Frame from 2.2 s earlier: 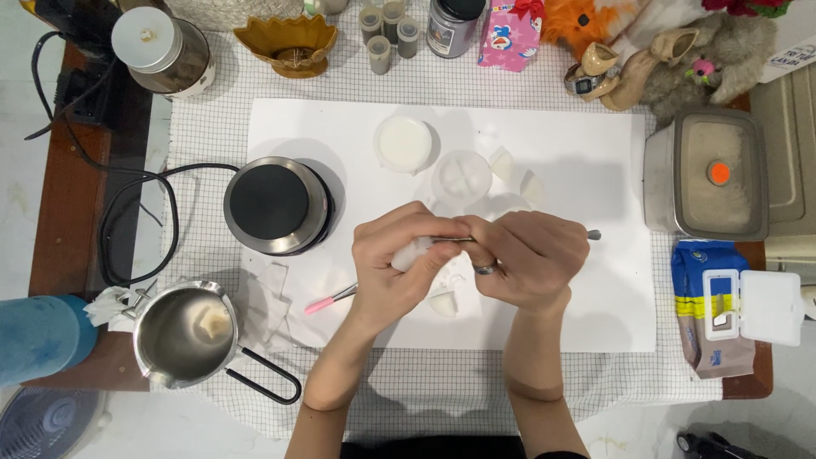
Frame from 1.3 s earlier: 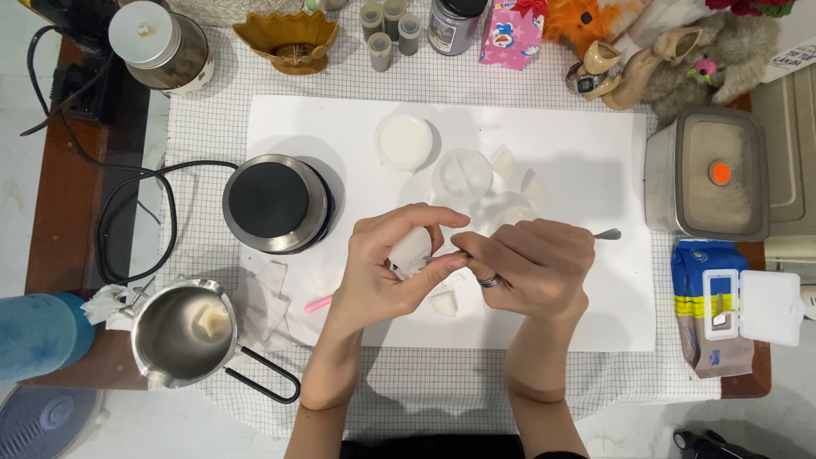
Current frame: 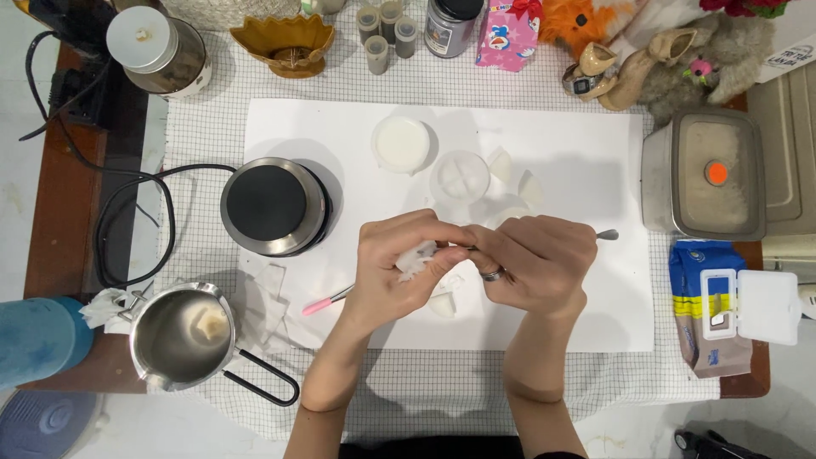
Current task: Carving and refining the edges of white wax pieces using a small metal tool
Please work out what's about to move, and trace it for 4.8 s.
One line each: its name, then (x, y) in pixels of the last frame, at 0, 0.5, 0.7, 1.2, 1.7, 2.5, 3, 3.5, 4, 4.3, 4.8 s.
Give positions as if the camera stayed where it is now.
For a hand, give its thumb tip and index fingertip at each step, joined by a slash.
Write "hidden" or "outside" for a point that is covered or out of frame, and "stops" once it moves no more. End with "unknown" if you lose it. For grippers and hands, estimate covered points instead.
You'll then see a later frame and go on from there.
white wax piece: (414, 258) (423, 252) (416, 260) (401, 238) (415, 249) (424, 279) (418, 282) (428, 272) (406, 294) (384, 291) (384, 276)
small metal carving tool: (516, 242) (512, 249) (510, 244) (488, 245) (489, 243) (516, 286) (503, 307) (528, 321) (537, 319) (537, 321) (538, 308)
left hand: (469, 246)/(475, 245) (470, 260)/(467, 216) (464, 249)/(464, 246) (457, 243)/(425, 197) (445, 248)/(437, 233) (467, 265)/(453, 271) (441, 278)/(437, 279) (443, 280)/(439, 259) (391, 277)/(410, 267) (402, 290)/(389, 276) (393, 273)/(388, 266)
right hand: (469, 245)/(472, 241) (459, 256)/(463, 250) (464, 248)/(462, 244) (449, 243)/(450, 242) (450, 246)/(454, 247) (465, 281)/(468, 268) (471, 299)/(467, 296) (495, 309)/(500, 301) (512, 302)/(518, 295) (514, 303)/(518, 298) (514, 293)/(518, 285)

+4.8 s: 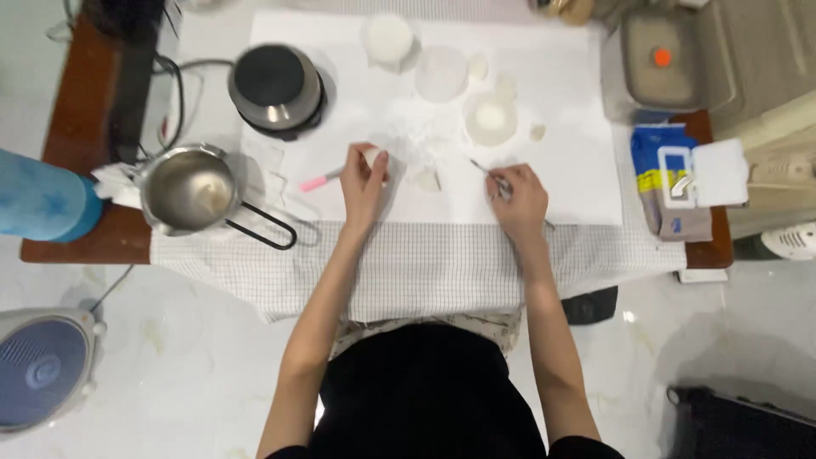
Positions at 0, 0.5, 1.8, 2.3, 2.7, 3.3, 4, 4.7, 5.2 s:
white wax piece: (372, 158) (412, 130) (428, 11) (418, 7) (408, 24) (406, 23) (413, 26) (408, 3) (416, 31)
small metal carving tool: (511, 193) (496, 172) (512, 41) (495, 43) (481, 49) (483, 65) (497, 54) (494, 43) (495, 50)
left hand: (381, 154)/(376, 150) (422, 122)/(426, 117) (450, 23)/outside (446, 45)/outside (447, 43)/outside (452, 51)/outside (456, 38)/outside (455, 22)/outside (453, 44)/outside
right hand: (490, 180)/(493, 174) (461, 164)/(466, 168) (488, 29)/(481, 27) (469, 33)/(460, 31) (455, 48)/(443, 45) (459, 65)/(453, 65) (461, 54)/(460, 60) (459, 37)/(455, 47) (458, 45)/(456, 60)

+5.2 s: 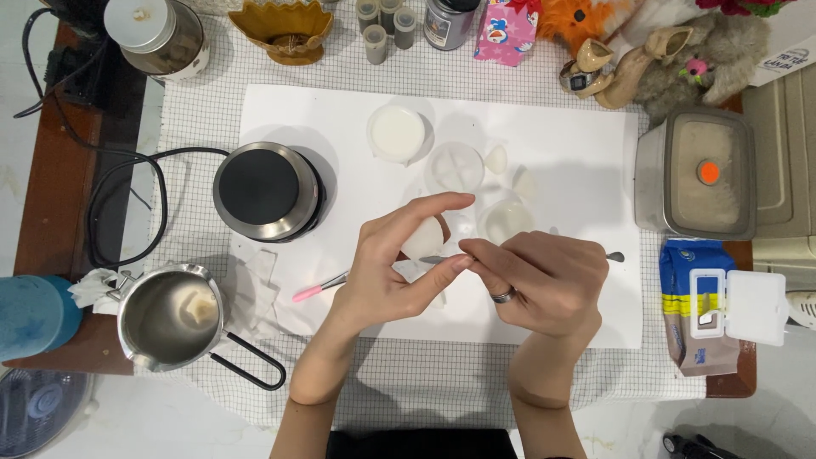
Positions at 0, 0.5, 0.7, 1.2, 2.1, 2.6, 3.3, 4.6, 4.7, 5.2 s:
white wax piece: (423, 240) (429, 252) (428, 237) (422, 243) (426, 215) (433, 213) (422, 220) (424, 216) (430, 200) (448, 210)
small metal carving tool: (522, 258) (531, 252) (520, 257) (519, 250) (490, 234) (505, 234) (540, 236) (555, 252) (543, 256) (558, 247)
left hand: (469, 256)/(469, 197) (478, 249)/(484, 227) (475, 251)/(470, 197) (474, 240)/(470, 217) (448, 220)/(442, 202) (466, 226)/(446, 198) (472, 229)/(445, 202) (406, 196)/(441, 190) (417, 198)/(439, 167) (449, 229)/(456, 184)
right hand: (476, 250)/(472, 250) (490, 244)/(486, 240) (474, 251)/(472, 252) (476, 236)/(473, 240) (461, 221)/(457, 230) (467, 219)/(467, 231) (494, 220)/(488, 225) (513, 234)/(510, 225) (504, 236)/(501, 237) (530, 223)/(517, 231)

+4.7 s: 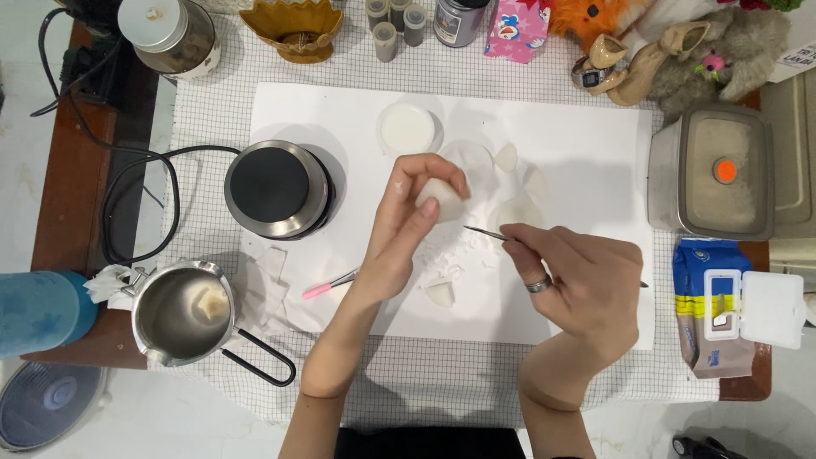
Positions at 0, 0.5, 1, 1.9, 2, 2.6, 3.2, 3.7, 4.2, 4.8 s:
white wax piece: (440, 200) (458, 210) (460, 198) (435, 223) (431, 222) (411, 215) (410, 206) (412, 186) (428, 186) (409, 191)
small metal carving tool: (555, 256) (570, 248) (514, 277) (537, 243) (532, 243) (510, 249) (492, 241) (496, 228) (512, 230) (483, 230)
left hand: (427, 198)/(450, 167) (459, 229)/(467, 184) (464, 216)/(481, 170) (473, 215)/(471, 197) (464, 208)/(465, 197) (447, 188)/(431, 200) (437, 174)/(422, 189) (427, 180)/(411, 160) (435, 195)/(436, 135) (416, 204)/(417, 174)
right hand: (515, 237)/(512, 237) (541, 224)/(528, 231) (453, 296)/(457, 241) (490, 216)/(494, 235) (489, 216)/(484, 233) (456, 224)/(459, 236) (452, 216)/(452, 226) (454, 202)/(453, 210) (469, 206)/(466, 215) (437, 210)/(438, 210)

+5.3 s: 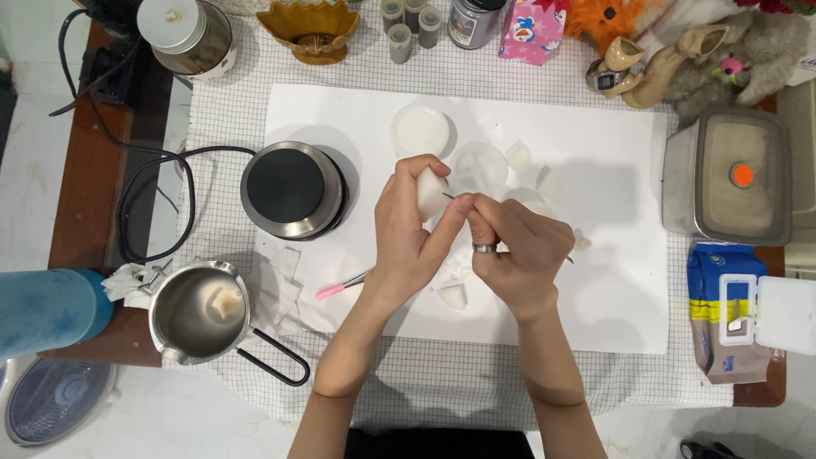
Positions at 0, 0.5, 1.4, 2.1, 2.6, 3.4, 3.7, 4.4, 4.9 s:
white wax piece: (431, 193) (429, 190) (417, 188) (431, 194) (429, 189) (440, 194) (446, 197) stops
small metal carving tool: (507, 227) (501, 228) (490, 232) (499, 231) (505, 232) (505, 229) (519, 229) (526, 229) (516, 230)
left hand: (466, 195)/(441, 173) (461, 195)/(435, 170) (442, 196)/(418, 165) (454, 205)/(438, 180) (451, 210)/(432, 173) (455, 213)/(446, 181) (458, 218)/(454, 183) (482, 215)/(458, 189) (464, 217)/(452, 188)
right hand: (470, 207)/(468, 208) (467, 209)/(460, 214) (457, 215)/(450, 222) (465, 214)/(459, 216) (465, 218)/(459, 223) (474, 212)/(463, 222) (479, 218)/(465, 226) (495, 207)/(486, 223) (488, 212)/(475, 233)

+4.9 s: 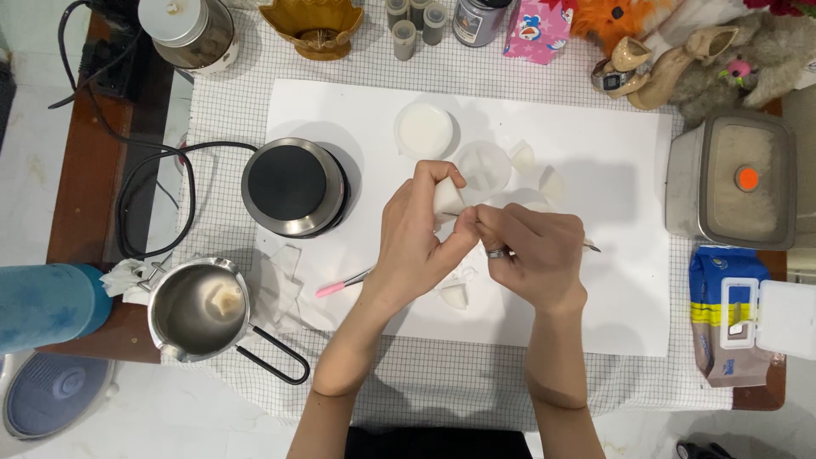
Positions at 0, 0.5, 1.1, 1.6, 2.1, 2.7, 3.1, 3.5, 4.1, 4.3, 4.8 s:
white wax piece: (447, 199) (452, 199) (437, 197) (441, 201) (429, 194) (444, 199) (437, 197) (449, 204) (451, 199) (455, 201) (445, 202)
small metal carving tool: (520, 231) (530, 229) (516, 231) (523, 230) (498, 232) (511, 233) (525, 233) (525, 231) (529, 227) (535, 229) (524, 225)
left hand: (468, 216)/(457, 187) (481, 214)/(461, 174) (465, 213)/(448, 188) (480, 212)/(450, 189) (453, 211)/(436, 186) (470, 203)/(460, 192) (460, 203)/(448, 189) (483, 211)/(464, 195) (479, 213)/(467, 195) (471, 214)/(469, 199) (482, 203)/(461, 198)
right hand: (492, 212)/(479, 233) (493, 211)/(484, 226) (480, 212)/(473, 229) (499, 212)/(486, 227) (464, 215)/(464, 228) (477, 212)/(474, 228) (478, 218)/(473, 221) (489, 217)/(482, 223) (489, 215)/(476, 218) (491, 220)/(481, 228) (485, 212)/(479, 213)

